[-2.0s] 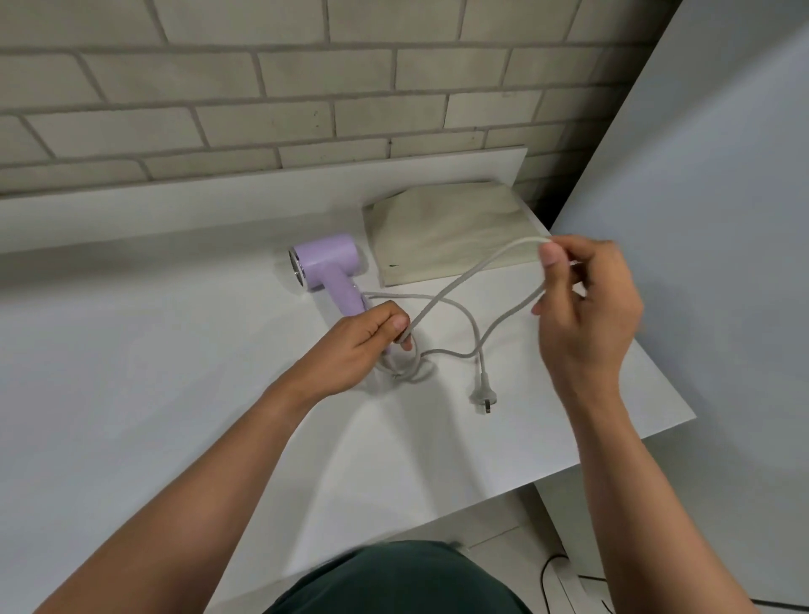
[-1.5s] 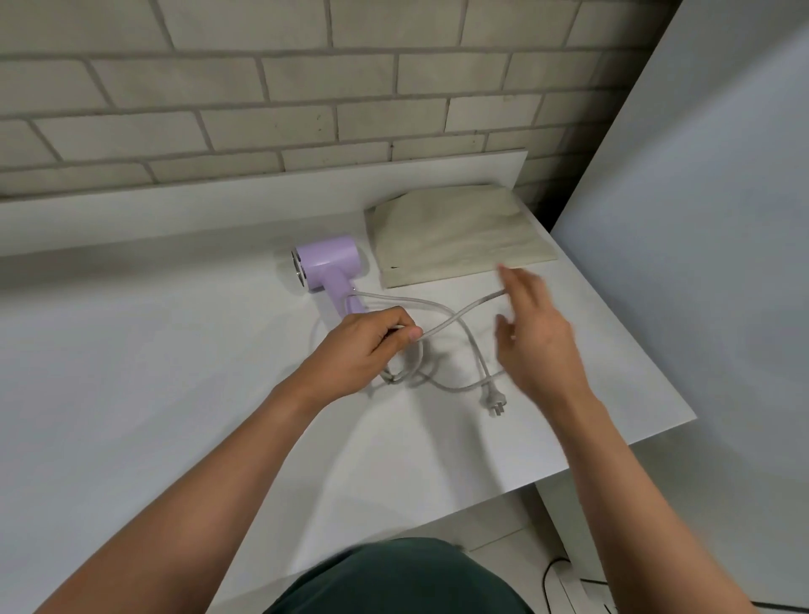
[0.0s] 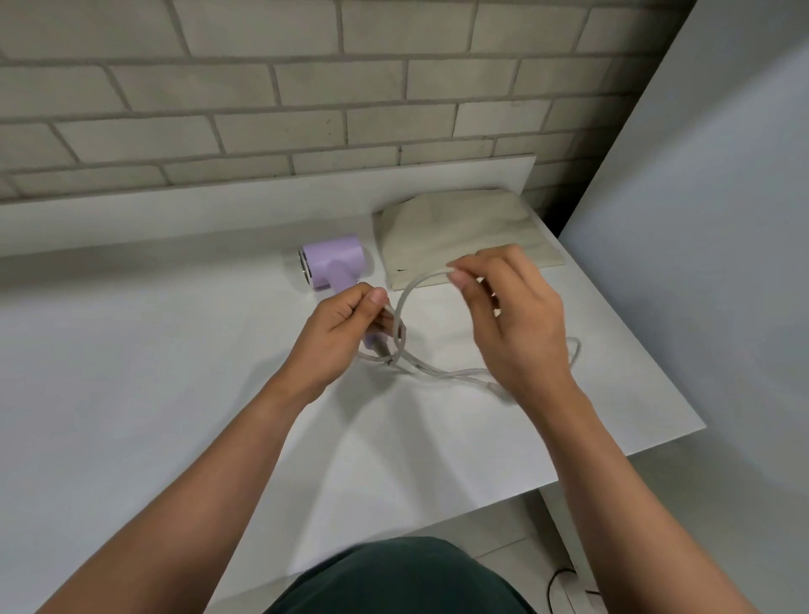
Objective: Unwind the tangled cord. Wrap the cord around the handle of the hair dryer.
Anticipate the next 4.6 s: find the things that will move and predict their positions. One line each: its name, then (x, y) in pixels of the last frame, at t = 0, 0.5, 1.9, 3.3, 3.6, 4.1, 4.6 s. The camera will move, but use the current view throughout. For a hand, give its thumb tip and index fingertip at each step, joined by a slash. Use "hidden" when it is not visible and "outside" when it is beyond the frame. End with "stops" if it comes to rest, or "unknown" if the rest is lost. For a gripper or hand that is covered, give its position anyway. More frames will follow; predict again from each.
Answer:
grey power cord with plug: (423, 348) (432, 322) (453, 358) (512, 373) (503, 371) (572, 365) (567, 362)
left hand: (378, 292)/(388, 321) (405, 306)/(405, 336) (401, 305)/(403, 340) (423, 364)/(385, 382) (395, 396)/(384, 401) (379, 399)/(403, 379) (384, 383)/(389, 388)
right hand: (465, 267)/(460, 266) (529, 229)/(519, 236) (478, 256)/(471, 250) (500, 295)/(496, 295) (490, 319)/(486, 313) (416, 370)/(413, 378) (430, 307)/(418, 301)

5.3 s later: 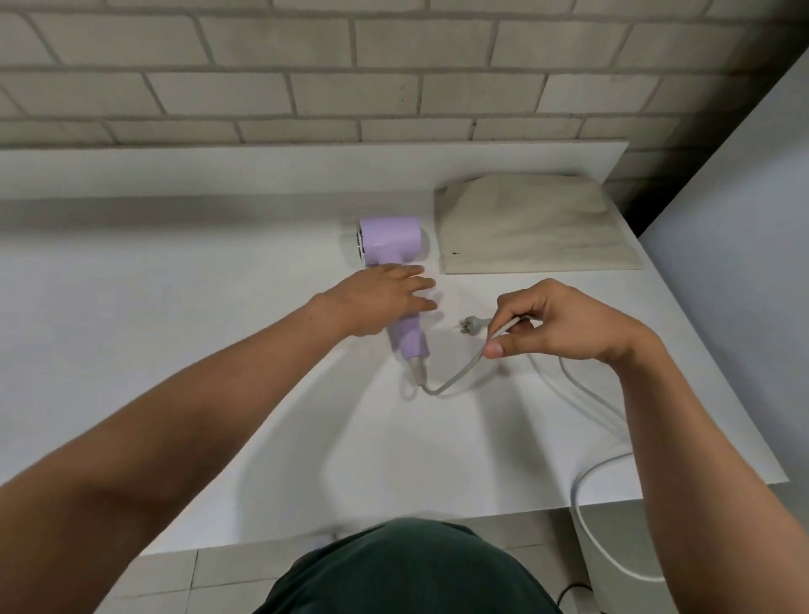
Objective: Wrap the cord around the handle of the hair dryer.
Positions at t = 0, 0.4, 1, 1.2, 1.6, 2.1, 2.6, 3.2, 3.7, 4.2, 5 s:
purple hair dryer: (394, 257) (394, 274) (392, 277) (399, 265) (387, 261) (394, 254) (349, 209) (372, 270) (378, 259) (369, 249) (366, 273)
grey power cord with plug: (562, 373) (603, 378) (638, 380) (637, 388) (628, 393) (611, 395) (537, 389) (599, 383) (596, 377) (584, 377) (561, 405)
left hand: (384, 306)/(432, 298) (408, 313)/(418, 303) (436, 306)/(488, 277) (434, 290)/(485, 262) (465, 318)/(482, 256) (476, 315)/(532, 240) (438, 231)/(472, 174) (426, 301)/(501, 275) (431, 302)/(440, 276) (432, 280)/(500, 219) (429, 288)/(477, 274)
right hand: (486, 354)/(489, 346) (490, 343)/(498, 332) (504, 289)/(512, 280) (521, 255)/(518, 245) (502, 287)/(501, 271) (522, 264)/(524, 259) (487, 329)/(472, 322) (491, 262)/(484, 259) (498, 265)/(488, 256) (506, 287)/(489, 283) (494, 240)/(493, 237)

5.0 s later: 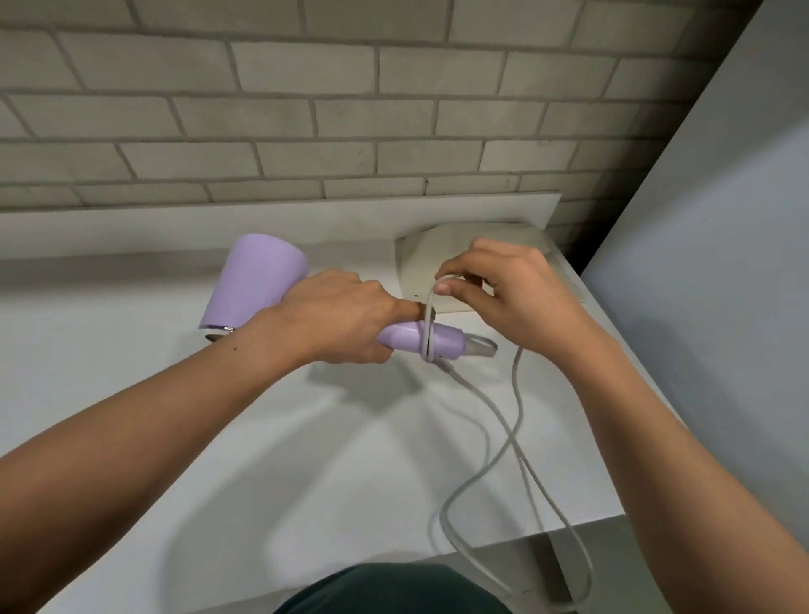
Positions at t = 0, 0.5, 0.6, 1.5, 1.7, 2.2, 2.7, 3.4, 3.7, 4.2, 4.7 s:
purple hair dryer: (322, 317) (346, 318) (348, 312) (323, 304) (328, 303) (343, 310) (334, 308) (374, 315) (361, 309) (348, 322) (358, 293)
grey power cord with plug: (508, 428) (511, 430) (510, 429) (490, 401) (476, 378) (466, 385) (583, 390) (489, 413) (488, 414) (446, 373) (457, 360)
left hand: (385, 329)/(428, 313) (390, 338)/(411, 303) (395, 327)/(434, 286) (361, 314)/(372, 310) (388, 325)/(379, 310) (397, 336)/(425, 305) (393, 331)/(391, 324) (409, 292)/(362, 217) (354, 263)/(317, 251) (333, 280)/(316, 273) (317, 238)/(312, 232)
right hand: (438, 283)/(438, 280) (444, 307)/(452, 301) (444, 307)/(446, 306) (445, 292)/(434, 292) (444, 274)/(431, 268) (437, 303)/(422, 309) (421, 370)/(428, 311) (455, 337)/(452, 297) (456, 332)/(452, 299) (441, 336)/(411, 321) (425, 307)/(411, 305)

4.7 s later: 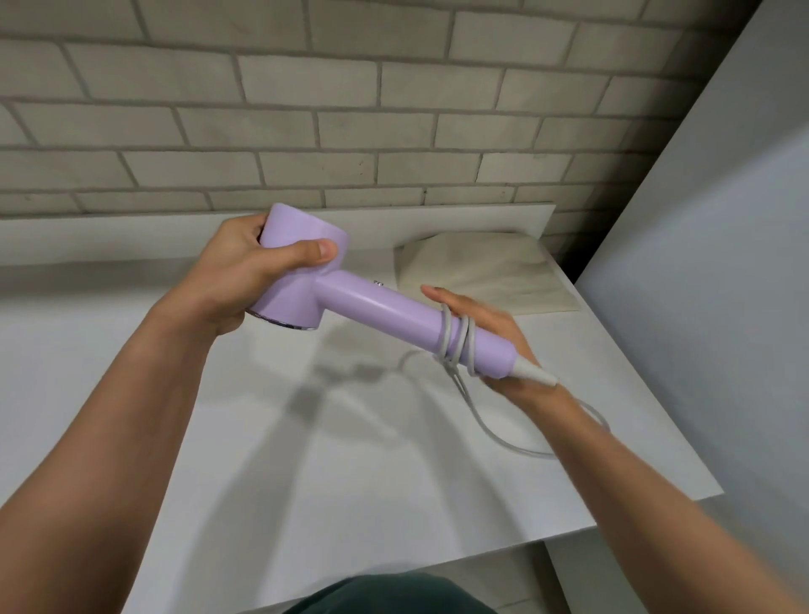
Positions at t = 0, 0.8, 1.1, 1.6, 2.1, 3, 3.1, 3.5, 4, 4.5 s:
purple hair dryer: (367, 301) (365, 295) (378, 300) (412, 285) (372, 282) (402, 315) (409, 313) (387, 268) (377, 283) (404, 320)
grey power cord with plug: (461, 367) (454, 358) (461, 357) (499, 314) (452, 321) (481, 362) (491, 357) (456, 289) (449, 301) (471, 351)
left hand: (329, 248)/(321, 242) (345, 251)/(311, 238) (360, 259)/(341, 233) (379, 246)/(360, 243) (352, 244)/(313, 238) (376, 271)/(369, 243) (378, 265)/(370, 242) (359, 231)/(331, 232) (368, 253)/(326, 229) (390, 282)/(367, 241)
right hand: (430, 315)/(416, 314) (474, 304)/(474, 301) (493, 273)/(483, 264) (459, 341)/(457, 321) (477, 339)/(482, 348) (484, 278)/(470, 262) (476, 294)/(460, 274) (443, 353)/(428, 333) (488, 302)/(483, 313) (511, 256)/(503, 237)

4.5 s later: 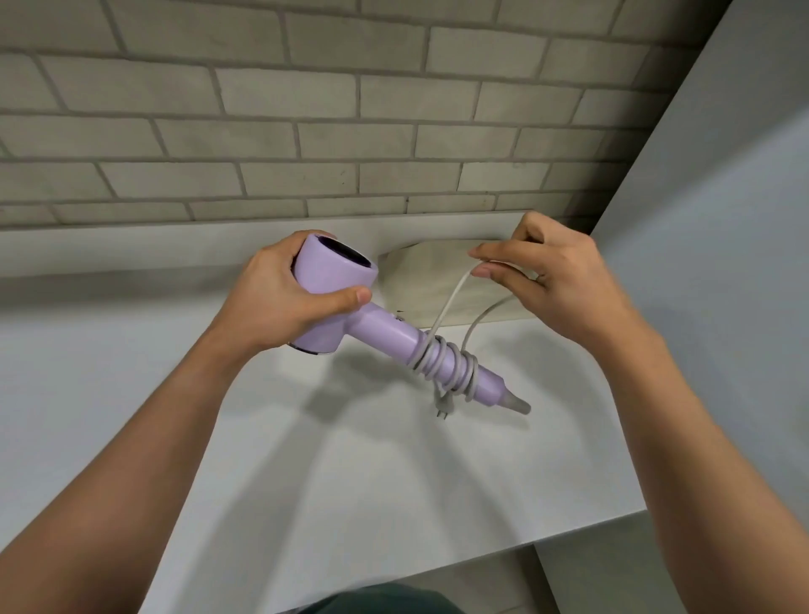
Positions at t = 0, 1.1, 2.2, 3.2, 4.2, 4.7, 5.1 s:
purple hair dryer: (379, 329) (373, 291) (390, 330) (358, 309) (384, 323) (359, 292) (372, 344)
grey power cord with plug: (446, 358) (436, 311) (458, 364) (406, 325) (443, 351) (417, 297) (418, 377)
left hand: (363, 292)/(342, 251) (348, 255)/(315, 255) (364, 285)/(360, 263) (359, 279)/(319, 252) (355, 278)/(348, 250) (341, 253)/(310, 255) (382, 307)/(343, 291)
right hand: (482, 265)/(475, 246) (448, 367)/(421, 360) (444, 302)/(428, 279) (439, 339)/(443, 346) (449, 338)/(430, 332) (419, 383)/(396, 367) (423, 344)/(419, 342)

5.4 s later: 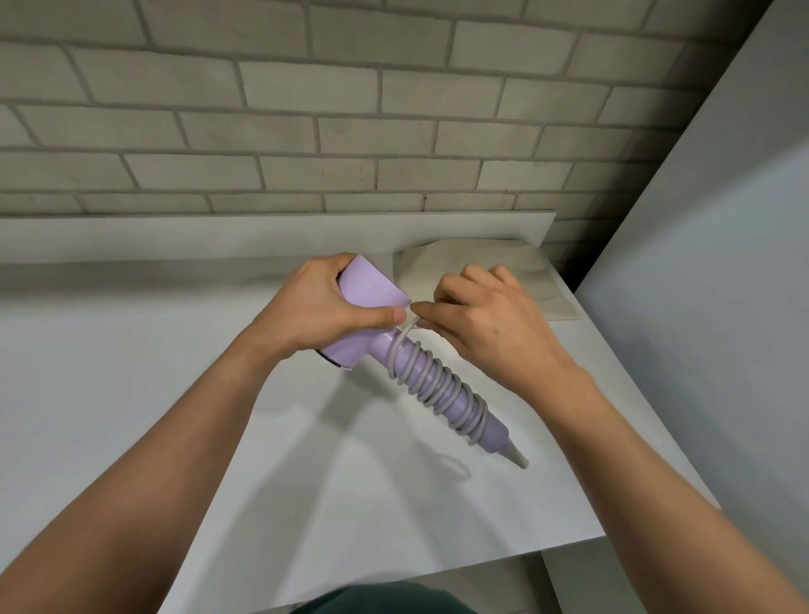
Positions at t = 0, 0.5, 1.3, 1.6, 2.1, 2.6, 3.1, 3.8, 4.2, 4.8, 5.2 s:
purple hair dryer: (389, 347) (394, 353) (385, 353) (387, 353) (372, 370) (393, 346) (388, 345) (366, 361) (374, 373) stops
grey power cord with plug: (436, 386) (434, 403) (405, 378) (421, 417) (395, 432) (407, 415) (389, 415) (377, 417) (384, 425) (379, 426) (377, 424)
left hand: (405, 312)/(370, 292) (410, 323)/(388, 296) (413, 317)/(372, 314) (413, 315)/(381, 300) (395, 333)/(376, 323) (358, 270)/(357, 285) (375, 376)/(384, 359) (354, 379)/(356, 369) (351, 389)/(362, 384) (351, 397)/(353, 382) (347, 406)/(337, 379)
right hand: (425, 317)/(423, 309) (433, 354)/(401, 339) (387, 389)/(399, 362) (373, 386)/(392, 358) (360, 388)/(375, 388) (378, 374)/(379, 367) (373, 367)/(369, 360) (367, 373)/(362, 366) (375, 384)/(371, 388) (373, 385)/(380, 388) (386, 382)/(391, 377)

